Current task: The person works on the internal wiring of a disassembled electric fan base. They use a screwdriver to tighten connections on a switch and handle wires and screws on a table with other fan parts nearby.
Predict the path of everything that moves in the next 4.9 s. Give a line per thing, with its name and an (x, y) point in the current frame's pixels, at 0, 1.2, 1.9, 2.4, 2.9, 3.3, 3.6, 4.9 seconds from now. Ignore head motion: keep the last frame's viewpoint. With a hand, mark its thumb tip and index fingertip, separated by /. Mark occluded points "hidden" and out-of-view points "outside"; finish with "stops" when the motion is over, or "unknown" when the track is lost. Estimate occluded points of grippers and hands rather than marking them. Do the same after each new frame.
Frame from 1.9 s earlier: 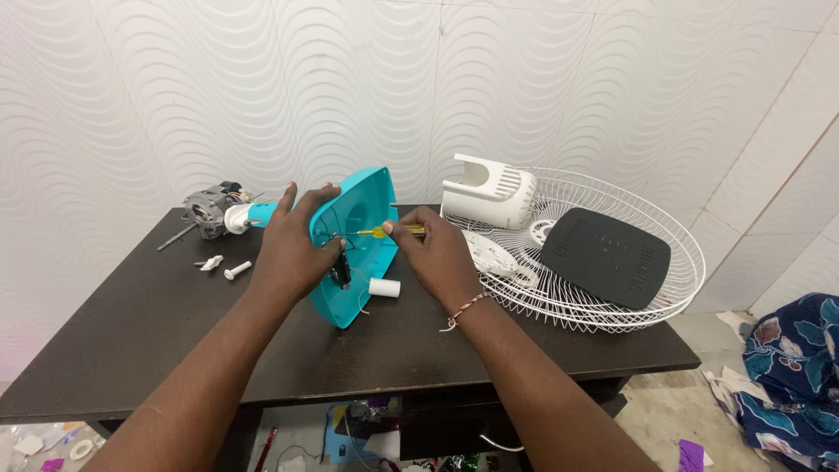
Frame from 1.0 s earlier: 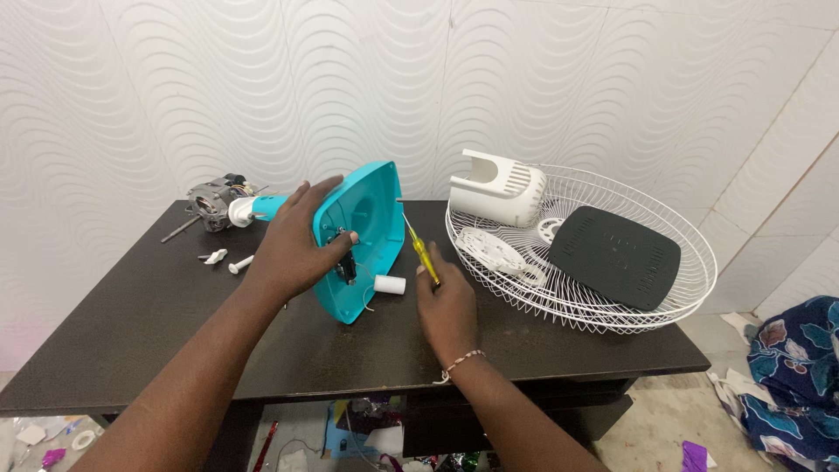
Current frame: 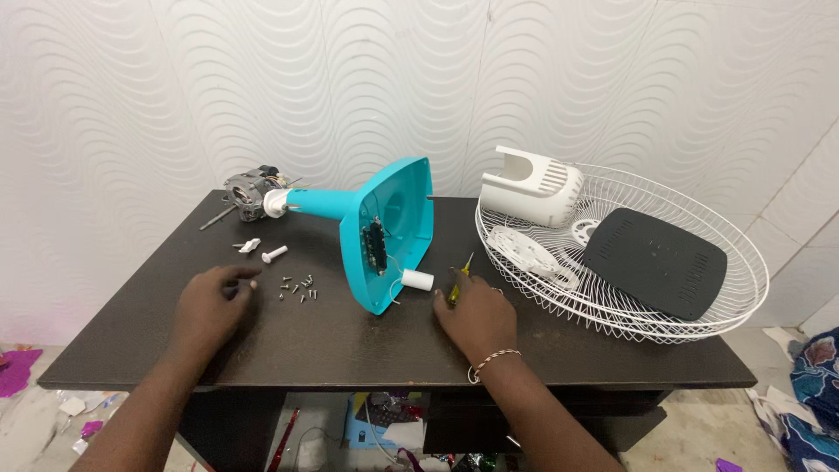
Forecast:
small metal screw: (303, 299) (303, 299) (303, 299) (301, 306) (310, 307) (308, 315) hidden (409, 294)
left hand: (254, 286)/(258, 270) (273, 298)/(274, 287) (283, 308)/(286, 295) (289, 312)/(294, 295) (290, 317)/(310, 301) (296, 320)/(305, 306) (313, 330)/(311, 315) (382, 309)/(359, 290)
right hand: (439, 298)/(455, 275) (445, 281)/(458, 266) (444, 282)/(455, 269) (445, 282)/(456, 272) (447, 281)/(455, 270) (447, 281)/(453, 274) (443, 283)/(447, 274) (417, 296)/(411, 294)

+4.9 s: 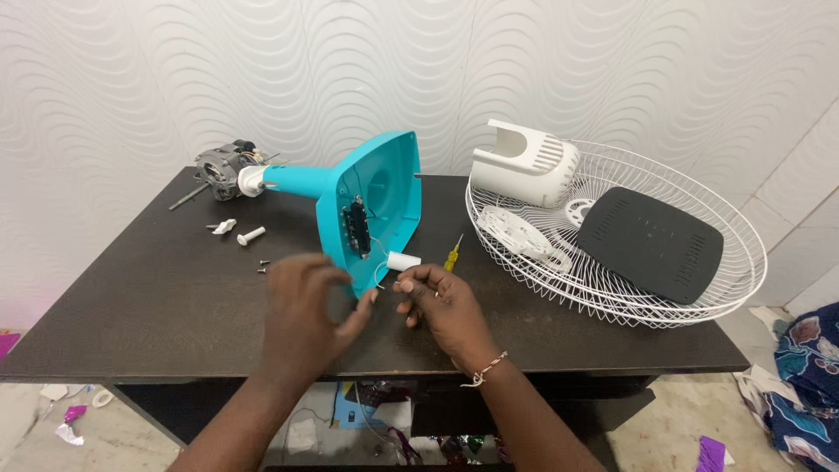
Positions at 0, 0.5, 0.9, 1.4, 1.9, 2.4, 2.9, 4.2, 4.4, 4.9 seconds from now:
yellow screwdriver: (452, 257) (452, 257) (452, 257) (452, 257) (452, 257) (452, 257) (452, 257) (447, 262) (454, 265) (430, 255)
small metal screw: (397, 282) (381, 265) (369, 254) stops
left hand: (368, 298)/(342, 279) (370, 264)/(332, 219) (361, 260)/(334, 222) (364, 263)/(332, 220) (365, 264)/(332, 222) (370, 262)/(334, 223) (369, 263)/(329, 225) (367, 260)/(324, 220) stops
right hand: (405, 283)/(399, 282) (388, 261)/(383, 258) (377, 253)/(374, 255) (375, 253)/(372, 253) (371, 255)/(371, 257) (375, 257)/(370, 256) (375, 260)/(369, 257) (427, 281)/(439, 256) (437, 278)/(452, 263) (427, 264)/(435, 249)

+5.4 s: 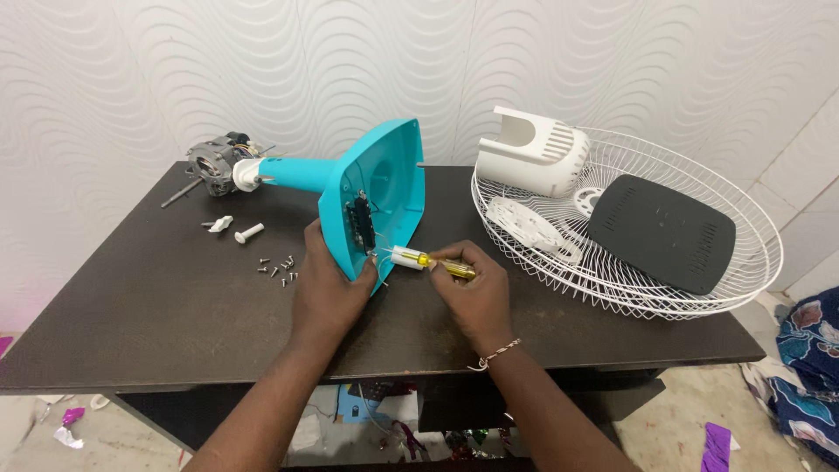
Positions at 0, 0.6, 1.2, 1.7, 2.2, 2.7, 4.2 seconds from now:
right hand: (432, 263)/(432, 260) (433, 266)/(433, 266) (432, 257)/(434, 269) (438, 258)/(441, 251) (434, 256)/(439, 254) (435, 255)/(444, 275) (440, 253)/(450, 254)

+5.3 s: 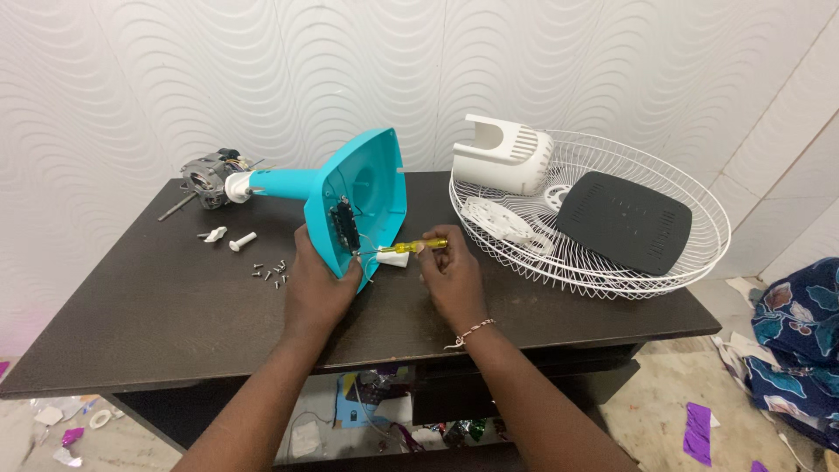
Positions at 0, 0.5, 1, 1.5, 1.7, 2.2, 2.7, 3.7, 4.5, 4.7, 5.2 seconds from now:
yellow screwdriver: (408, 246) (406, 250) (407, 249) (406, 247) (405, 247) (404, 247) (402, 250) (415, 244) (430, 218) stops
left hand: (357, 260)/(316, 221) (356, 260)/(317, 222) (355, 263)/(312, 217) (357, 264)/(310, 212) (357, 264)/(309, 212) (357, 264)/(308, 212) (352, 264)/(308, 214) (349, 259)/(311, 215) (349, 230)/(288, 191) (349, 218)/(296, 182) (344, 236)/(303, 209)
right hand: (419, 247)/(426, 242) (419, 244)/(425, 249) (418, 251)/(426, 248) (416, 250)/(424, 238) (411, 251)/(419, 239) (410, 252)/(420, 241) (409, 249)/(423, 261) (426, 257)/(426, 243) (374, 281)/(370, 276) (373, 266)/(371, 259) (360, 220)/(366, 195)

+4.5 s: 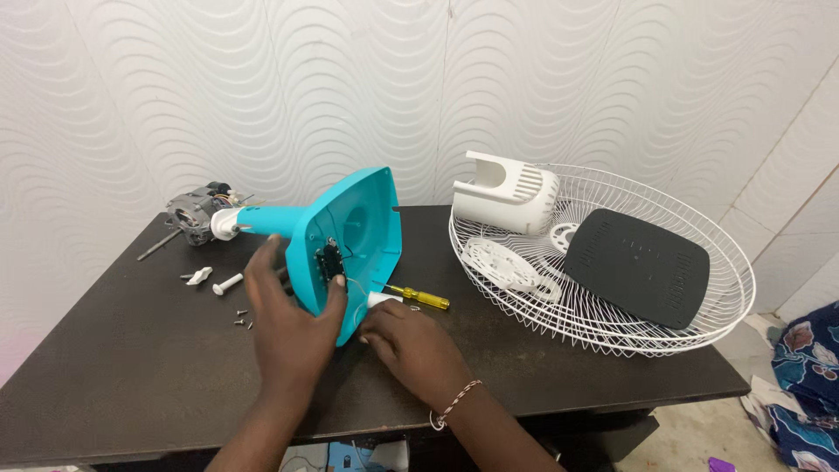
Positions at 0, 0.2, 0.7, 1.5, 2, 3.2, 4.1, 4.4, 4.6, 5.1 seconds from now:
left hand: (340, 282)/(273, 240) (340, 268)/(281, 229) (335, 287)/(290, 256) (324, 293)/(267, 267) (323, 292)/(276, 260) (320, 297)/(277, 269) (319, 310)/(326, 288) (339, 305)/(325, 287) (340, 307)/(327, 295) (339, 311)/(324, 310)
right hand: (367, 338)/(363, 333) (367, 321)/(365, 311) (353, 269)/(360, 240) (352, 274)/(353, 276) (349, 274)/(346, 277) (348, 277)/(347, 282) (340, 295)/(350, 271) (340, 299)/(353, 269) stops

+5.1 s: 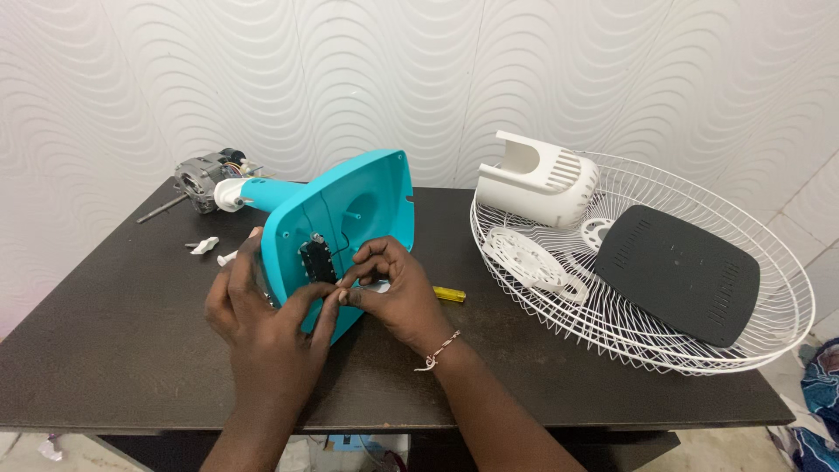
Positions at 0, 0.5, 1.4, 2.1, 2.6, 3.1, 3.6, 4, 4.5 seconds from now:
turquoise fan base with motor: (337, 236) (335, 236) (338, 235) (341, 234) (323, 239) (320, 240) (316, 246) stops
left hand: (338, 304)/(322, 302) (333, 302)/(321, 299) (330, 302)/(323, 295) (340, 278)/(296, 261) (316, 295)/(268, 275) (309, 297)/(266, 278) (303, 302)/(262, 284) (303, 305)/(266, 288) (301, 309)/(259, 280)
right hand: (339, 295)/(356, 261) (338, 297)/(354, 265) (339, 298)/(352, 264) (346, 274)/(348, 261) (336, 272)/(344, 254) (332, 275)/(336, 260) (328, 276)/(334, 264) (325, 284)/(328, 269) (332, 280)/(333, 263)

